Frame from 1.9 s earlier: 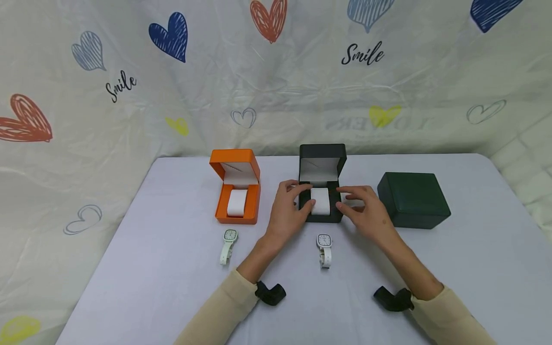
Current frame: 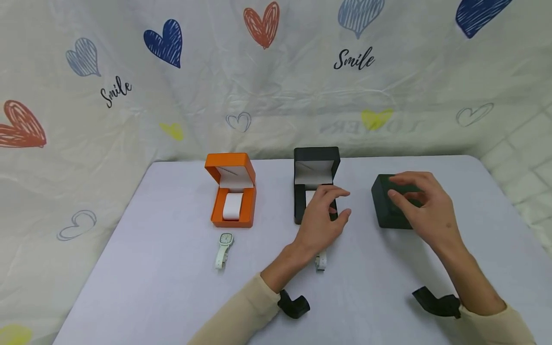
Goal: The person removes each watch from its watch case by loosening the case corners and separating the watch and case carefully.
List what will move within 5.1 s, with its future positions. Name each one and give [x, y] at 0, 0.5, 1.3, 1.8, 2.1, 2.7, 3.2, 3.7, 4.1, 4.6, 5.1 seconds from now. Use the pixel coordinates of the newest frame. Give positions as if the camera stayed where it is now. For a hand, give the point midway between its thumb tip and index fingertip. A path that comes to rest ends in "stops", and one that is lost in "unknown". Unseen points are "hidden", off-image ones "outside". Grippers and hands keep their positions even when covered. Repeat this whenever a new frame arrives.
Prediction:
left hand: [358, 203] [367, 204] [377, 205] [381, 207] [383, 208] [391, 212] [394, 214] [397, 214] [396, 209] [395, 203] [395, 203]
right hand: [399, 187] [415, 189] [426, 195] [430, 196] stops

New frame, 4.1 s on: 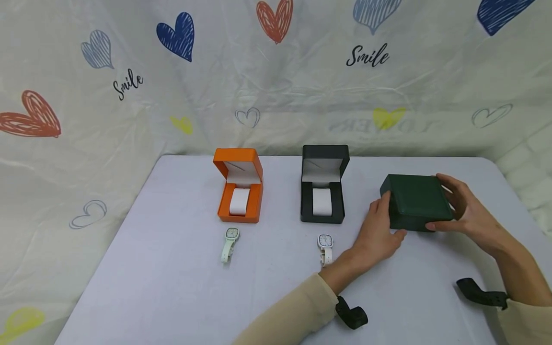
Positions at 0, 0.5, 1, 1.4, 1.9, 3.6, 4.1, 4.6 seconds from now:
right hand: [443, 200] [443, 201] [443, 201] [444, 201] [445, 199] [449, 182] [449, 180] [451, 172]

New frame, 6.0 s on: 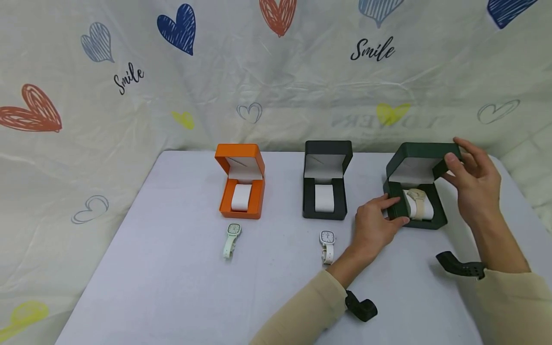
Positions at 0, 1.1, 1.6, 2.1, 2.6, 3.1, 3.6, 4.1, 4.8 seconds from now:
right hand: [461, 149] [468, 157] [467, 171] [452, 184] [439, 191] [431, 197] [427, 200] stops

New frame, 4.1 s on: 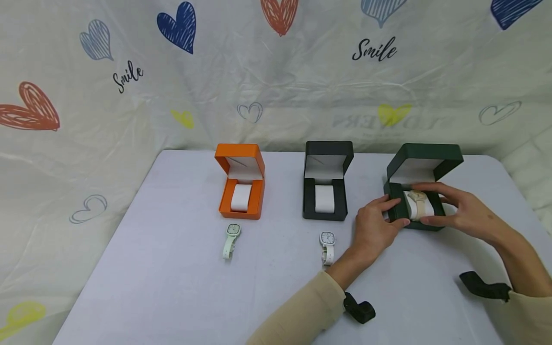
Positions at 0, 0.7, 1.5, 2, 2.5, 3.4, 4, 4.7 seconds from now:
beige watch on white cushion: [419, 205] [419, 204] [420, 203] [422, 201] [428, 198] [431, 202] [427, 205] [425, 207]
left hand: [413, 210] [413, 210] [413, 210] [413, 210] [414, 209] [412, 206] [426, 199] [425, 200]
right hand: [424, 203] [423, 203] [425, 204] [429, 202] [436, 196] [440, 198] [441, 203] [443, 204]

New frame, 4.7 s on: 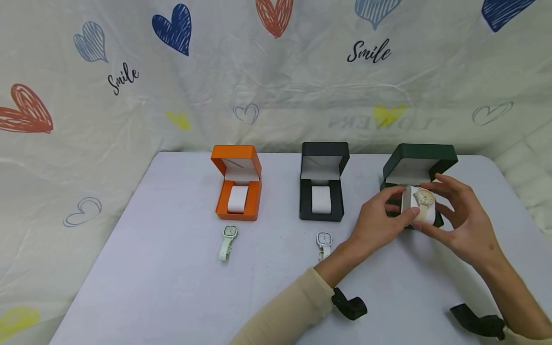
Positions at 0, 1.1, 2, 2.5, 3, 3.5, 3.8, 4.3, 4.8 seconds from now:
beige watch on white cushion: [420, 206] [425, 210] [428, 218] [427, 224] [426, 230] [425, 234] [425, 235] [421, 222] [422, 211]
left hand: [420, 199] [429, 205] [428, 213] [429, 216] [429, 224] [428, 228] [427, 228] [423, 216] [426, 205]
right hand: [438, 204] [447, 206] [442, 213] [440, 219] [439, 227] [437, 229] [437, 230] [440, 217] unknown

